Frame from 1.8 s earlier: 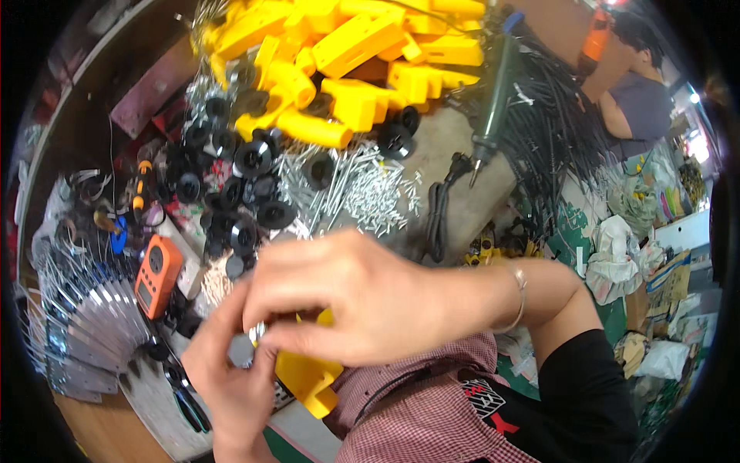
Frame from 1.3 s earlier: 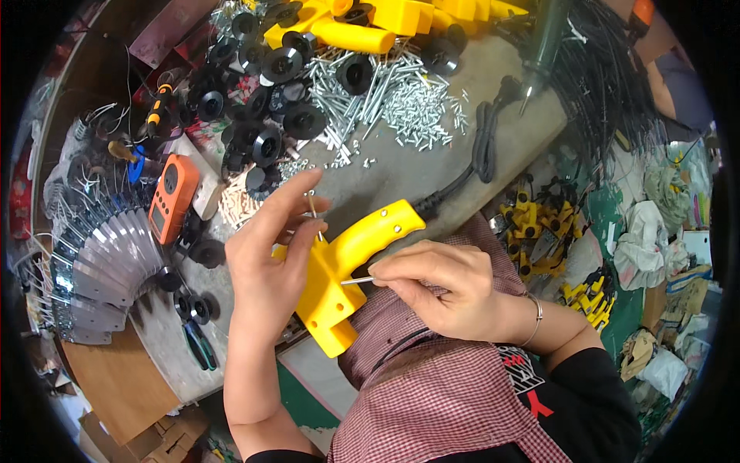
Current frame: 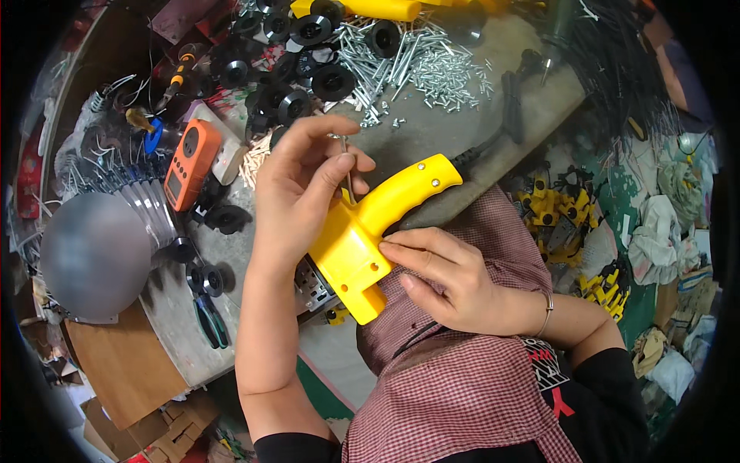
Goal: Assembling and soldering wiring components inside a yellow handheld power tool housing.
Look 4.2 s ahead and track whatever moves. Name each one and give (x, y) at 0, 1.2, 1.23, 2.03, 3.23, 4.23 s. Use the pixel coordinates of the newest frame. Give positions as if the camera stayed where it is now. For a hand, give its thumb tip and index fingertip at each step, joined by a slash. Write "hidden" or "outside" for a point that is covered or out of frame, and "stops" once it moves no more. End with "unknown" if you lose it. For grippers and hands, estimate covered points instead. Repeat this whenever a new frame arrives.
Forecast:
yellow corded tool with metal plate: (350, 243) (358, 248) (358, 253) (351, 241) (364, 259) (373, 231)
dark green electric screwdriver: (560, 21) (560, 21) (560, 21) (560, 21) (560, 21) (597, 8)
long silver screw: (348, 169) hidden hidden (346, 196) hidden hidden
left hand: (350, 158)/(354, 126) (336, 208)/(354, 187) (337, 211)/(356, 187) (336, 278)/(290, 214) (358, 281)/(325, 223) (373, 257)/(325, 200)
right hand: (405, 277)/(388, 248) (390, 280)/(391, 252) (392, 280)/(392, 252) (414, 240)/(397, 219) (392, 238)/(385, 226) outside

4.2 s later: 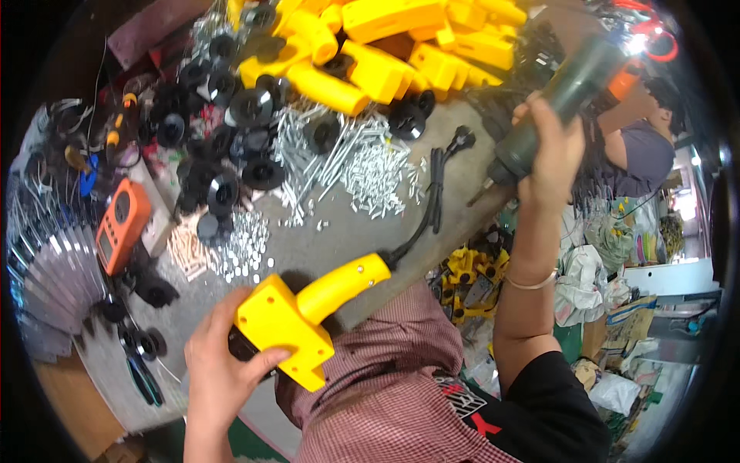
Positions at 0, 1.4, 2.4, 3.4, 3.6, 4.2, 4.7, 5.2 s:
yellow corded tool with metal plate: (289, 324) (274, 322) (274, 325) (279, 322) (290, 322) (289, 316) (298, 313) (303, 299)
dark green electric screwdriver: (553, 110) (486, 306) (421, 340) (254, 409) (201, 413) (365, 451) (367, 437) outside
left hand: (289, 353)/(245, 297) (294, 343)/(244, 288) (285, 335)/(242, 290) (294, 329)/(251, 298) (296, 326)/(257, 295) (290, 324)/(246, 284) (299, 318)/(250, 286) (303, 318)/(256, 288)
right hand: (531, 101)/(537, 80) (492, 389)/(490, 275) (458, 442)/(427, 259) outside/(223, 447) outside/(164, 403) outside outside/(362, 449) outside

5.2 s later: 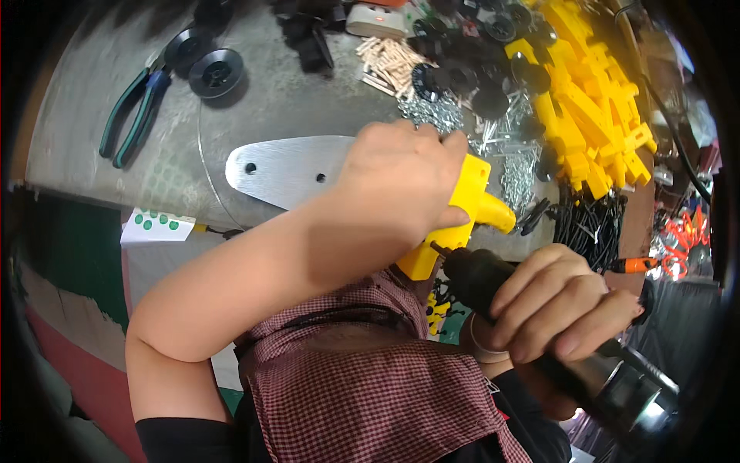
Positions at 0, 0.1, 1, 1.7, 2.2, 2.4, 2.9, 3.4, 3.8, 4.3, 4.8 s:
dark green electric screwdriver: (549, 341) (544, 344) (554, 220) (545, 216) (540, 222) (543, 218) (540, 229) (539, 230) (539, 229) (537, 232) (547, 236)
small silver nut: hidden hidden hidden hidden hidden hidden (412, 180) (406, 184) (409, 182) (405, 197) hidden
left hand: (449, 216)/(440, 159) (452, 219)/(442, 159) (375, 249)/(402, 150) (390, 256)/(403, 161) (379, 135)/(390, 130) (387, 138)/(391, 131) (395, 185)/(403, 177) (392, 191)/(401, 184) (392, 190)/(406, 174) (390, 202)/(408, 188) (395, 159)/(410, 148)
right hand: (558, 368)/(565, 344) (548, 373)/(550, 349) (593, 222)/(586, 200) (581, 217)/(572, 200) (580, 223)/(570, 200) (582, 222)/(571, 199) (582, 230)/(571, 210) (579, 231)/(568, 213) (577, 222)/(563, 207) (578, 226)/(565, 210) (589, 237)/(578, 214)

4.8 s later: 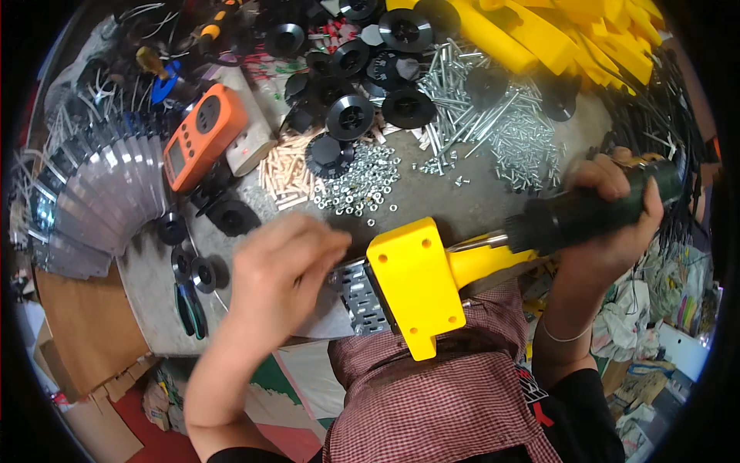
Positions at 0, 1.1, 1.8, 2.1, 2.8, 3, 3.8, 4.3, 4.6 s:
yellow corded tool with metal plate: (417, 279) (415, 280) (426, 288) (477, 258) (477, 258) (477, 258) (477, 258) (430, 285) (420, 281)
dark green electric screwdriver: (590, 212) (590, 247) (546, 259) (556, 230) (548, 222) (548, 223) (557, 246) (589, 223) (655, 138)
left hand: (341, 257)/(343, 244) (368, 325)/(360, 325) (363, 319)/(353, 329) (351, 303)/(346, 302) (351, 300)/(344, 297) (348, 299)/(342, 296) (349, 309)/(347, 306) (355, 318)/(356, 312) (340, 317)/(313, 281)
right hand: (651, 183)/(623, 154) (645, 238)/(626, 220) (618, 241)/(600, 214) (602, 229)/(577, 206) (596, 218)/(569, 203) (594, 219)/(567, 205) (599, 237)/(573, 224) (649, 202)/(611, 177) (648, 167)/(670, 154)

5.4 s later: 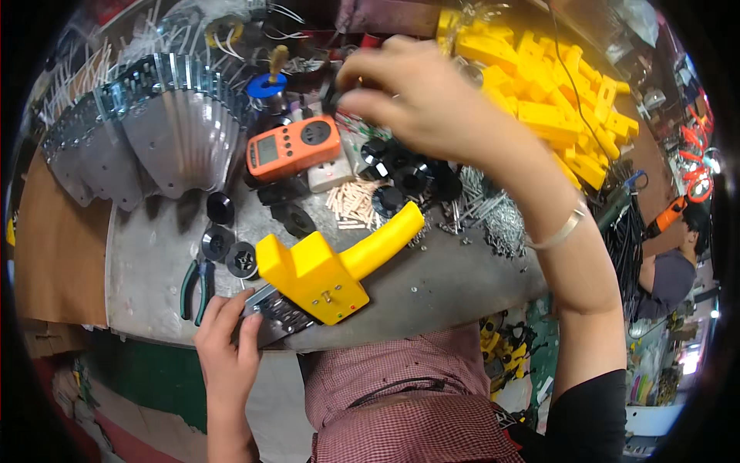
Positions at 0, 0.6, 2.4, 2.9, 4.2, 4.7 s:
yellow corded tool with metal plate: (318, 280) (302, 255) (310, 266) stops
round black dial knob: (243, 259) (243, 259) (243, 259) (243, 259) (388, 331) (240, 292)
white sheet of green stickers: (219, 355) (219, 355) (243, 359) (256, 364) stops
left hand: (256, 316)/(249, 294) (259, 308)/(244, 274) (263, 359)/(257, 348) (243, 362)/(231, 355) (354, 355)/(359, 340) (238, 303)/(230, 272)
right hand: (358, 98)/(361, 79) (335, 114)/(336, 108) (266, 360)/(258, 352) (281, 336)/(276, 332) (391, 302)/(386, 314) (354, 245)/(341, 240)

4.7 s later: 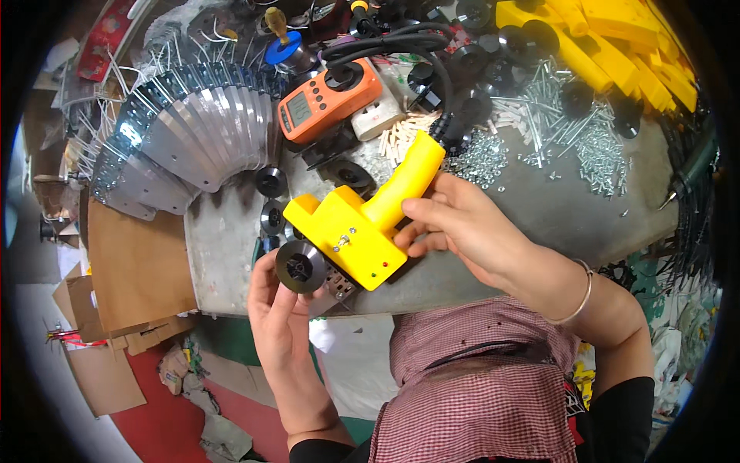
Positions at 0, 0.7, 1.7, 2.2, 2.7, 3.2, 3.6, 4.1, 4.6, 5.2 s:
yellow corded tool with metal plate: (353, 235) (338, 262) (344, 256) (334, 262) (323, 256) (332, 263) (351, 261) (356, 256) (352, 248) (369, 258)
round black dial knob: (299, 267) (279, 287) (303, 277) (254, 273) (248, 277) (277, 283) (310, 265) (328, 245) (323, 250) hidden
left hand: (288, 284)/(281, 253) (279, 305)/(258, 270) (314, 285)/(313, 262) (267, 291)/(248, 255) (266, 296)/(246, 261) (289, 296)/(299, 272) (314, 286)/(326, 263) (323, 274)/(335, 257) (318, 262)/(312, 209) (349, 197)/(345, 215)
right hand: (404, 203)/(394, 196) (336, 227)/(349, 196) (346, 224)/(361, 191) (330, 229)/(352, 192) (321, 236)/(350, 195) (335, 245)/(358, 201) (346, 227)/(363, 190) (349, 207)/(366, 186) (349, 204)/(364, 181) (358, 219)/(377, 195)

